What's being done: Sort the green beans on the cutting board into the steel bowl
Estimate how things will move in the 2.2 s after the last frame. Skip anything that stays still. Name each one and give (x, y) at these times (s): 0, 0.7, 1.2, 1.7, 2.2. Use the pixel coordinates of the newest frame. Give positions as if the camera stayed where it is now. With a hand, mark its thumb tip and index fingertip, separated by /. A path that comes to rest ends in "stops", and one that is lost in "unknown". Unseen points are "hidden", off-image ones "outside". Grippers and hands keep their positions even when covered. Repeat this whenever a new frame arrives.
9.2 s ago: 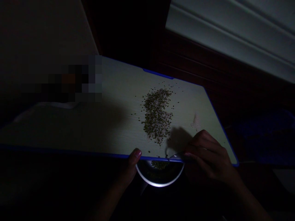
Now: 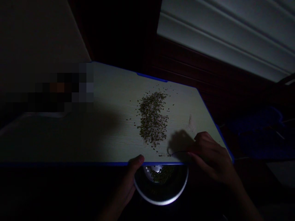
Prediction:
clear plastic protractor: (179, 153) (177, 146) (178, 154) (178, 154) (178, 158)
right hand: (191, 154)/(187, 155) (188, 150)/(183, 149) (190, 157)/(186, 157) (190, 155)/(187, 155) (190, 158)/(186, 160)

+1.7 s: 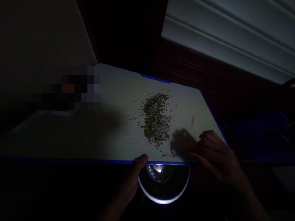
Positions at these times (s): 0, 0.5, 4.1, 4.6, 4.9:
right hand: (193, 155)/(190, 155) (193, 158)/(189, 160) (193, 157)/(189, 158) (192, 157)/(187, 159) (188, 158)/(184, 157)

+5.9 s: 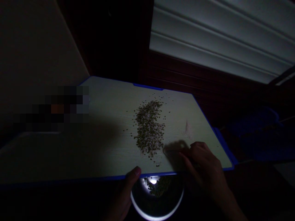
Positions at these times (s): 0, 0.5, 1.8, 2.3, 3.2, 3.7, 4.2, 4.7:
steel bowl: (157, 195) (157, 194) (161, 194) (162, 193) (162, 192) (161, 192) (162, 191) (162, 193)
clear plastic protractor: (174, 152) (186, 134) (166, 158) (166, 160) (166, 166) (178, 156) (172, 162) (176, 141)
right hand: (185, 156)/(181, 157) (194, 135)/(189, 134) (171, 160)/(171, 159) (170, 162)/(170, 162) (172, 173)/(177, 170) (180, 154)/(187, 155) (173, 161)/(181, 161) (178, 139)/(182, 140)

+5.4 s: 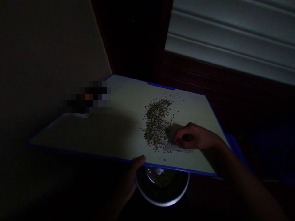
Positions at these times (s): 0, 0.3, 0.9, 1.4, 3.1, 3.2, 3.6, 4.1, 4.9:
clear plastic protractor: (178, 147) (180, 139) (180, 142) (180, 139) (175, 161) (173, 162) (173, 161) (185, 153) (183, 154)
right hand: (179, 145)/(177, 145) (181, 136)/(182, 138) (180, 140)/(180, 141) (179, 137)/(180, 139) (174, 160)/(180, 163) (171, 161)/(179, 163) (170, 158)/(179, 161) (185, 147)/(189, 151) (181, 147)/(186, 151)

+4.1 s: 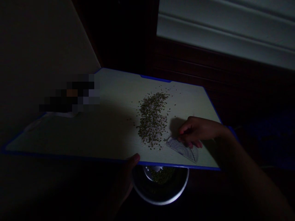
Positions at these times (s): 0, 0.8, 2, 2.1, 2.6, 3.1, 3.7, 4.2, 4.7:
clear plastic protractor: (183, 149) (181, 150) (181, 156) (179, 158) (184, 146) (179, 148) (185, 156) (184, 152) (182, 151)
left hand: (140, 154)/(139, 156) (140, 154)/(143, 154) (139, 154)/(143, 153) (140, 154)/(143, 154) (139, 154)/(139, 157) (140, 154)/(142, 151) stops
right hand: (183, 142)/(187, 146) (179, 143)/(183, 147) (177, 152)/(184, 155) (176, 155)/(183, 157) (182, 140)/(188, 143) (177, 143)/(183, 146) (180, 148)/(189, 150) (180, 147)/(188, 149) (178, 145)/(185, 148)

